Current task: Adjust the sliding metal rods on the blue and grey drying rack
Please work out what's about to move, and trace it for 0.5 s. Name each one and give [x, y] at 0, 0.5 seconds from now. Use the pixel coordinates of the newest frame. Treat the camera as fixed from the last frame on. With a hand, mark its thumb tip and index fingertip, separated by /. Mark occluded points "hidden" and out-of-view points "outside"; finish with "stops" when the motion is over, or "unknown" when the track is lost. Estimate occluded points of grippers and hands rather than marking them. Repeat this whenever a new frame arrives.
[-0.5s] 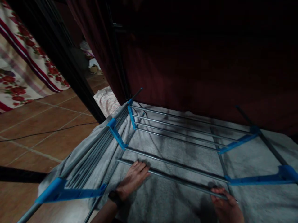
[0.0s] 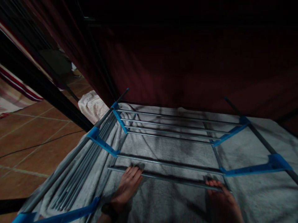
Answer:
left hand: [139, 175]/[143, 171] [134, 171]/[137, 167]

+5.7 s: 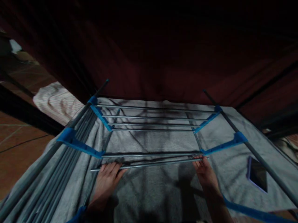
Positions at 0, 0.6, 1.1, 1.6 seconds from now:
left hand: [123, 168]/[122, 167] [117, 169]/[120, 163] unknown
right hand: [203, 157]/[200, 157] [205, 153]/[205, 154] [207, 151]/[207, 156] [202, 154]/[204, 154]

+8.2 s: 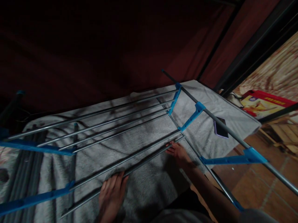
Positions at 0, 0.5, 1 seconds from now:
grey metal rod: [135, 167] [139, 164] [140, 164]
left hand: [123, 181]/[125, 175] [121, 182]/[126, 176] [118, 185]/[126, 177]

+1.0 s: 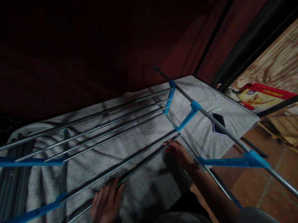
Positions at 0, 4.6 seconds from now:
grey metal rod: [136, 169] [144, 169]
left hand: [114, 192]/[123, 183] [124, 184]/[122, 184]
right hand: [170, 140]/[169, 142] [174, 146]/[174, 145]

